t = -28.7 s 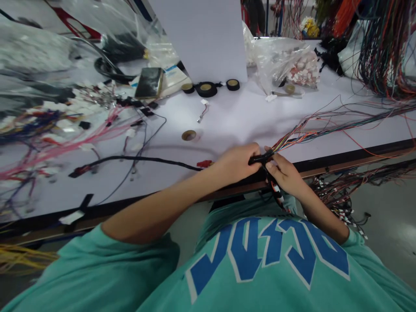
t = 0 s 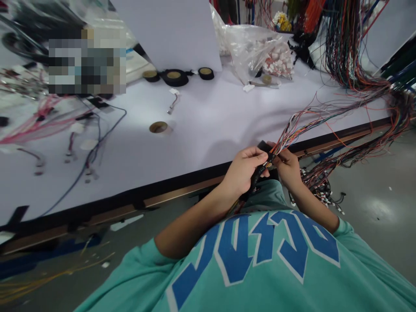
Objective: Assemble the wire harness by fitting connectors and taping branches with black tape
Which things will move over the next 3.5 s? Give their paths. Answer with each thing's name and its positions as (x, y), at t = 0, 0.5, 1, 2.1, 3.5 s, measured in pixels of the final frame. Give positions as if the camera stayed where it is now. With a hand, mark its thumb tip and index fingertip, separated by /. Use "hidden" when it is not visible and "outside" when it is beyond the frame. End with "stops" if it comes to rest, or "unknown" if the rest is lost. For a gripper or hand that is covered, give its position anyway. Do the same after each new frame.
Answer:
black tape roll: (265, 149) (263, 141) (276, 148) (294, 137) (298, 138)
multicolored wire harness: (262, 168) (265, 166) (257, 167) (275, 162) (291, 156)
left hand: (269, 156)/(265, 159) (274, 156)/(275, 153) (272, 157)/(268, 155) (285, 155)/(286, 154) (300, 153)/(299, 149)
right hand: (268, 155)/(264, 150) (273, 152)/(269, 152) (281, 162)/(282, 142) (285, 138)/(292, 122) (312, 119)/(311, 129)

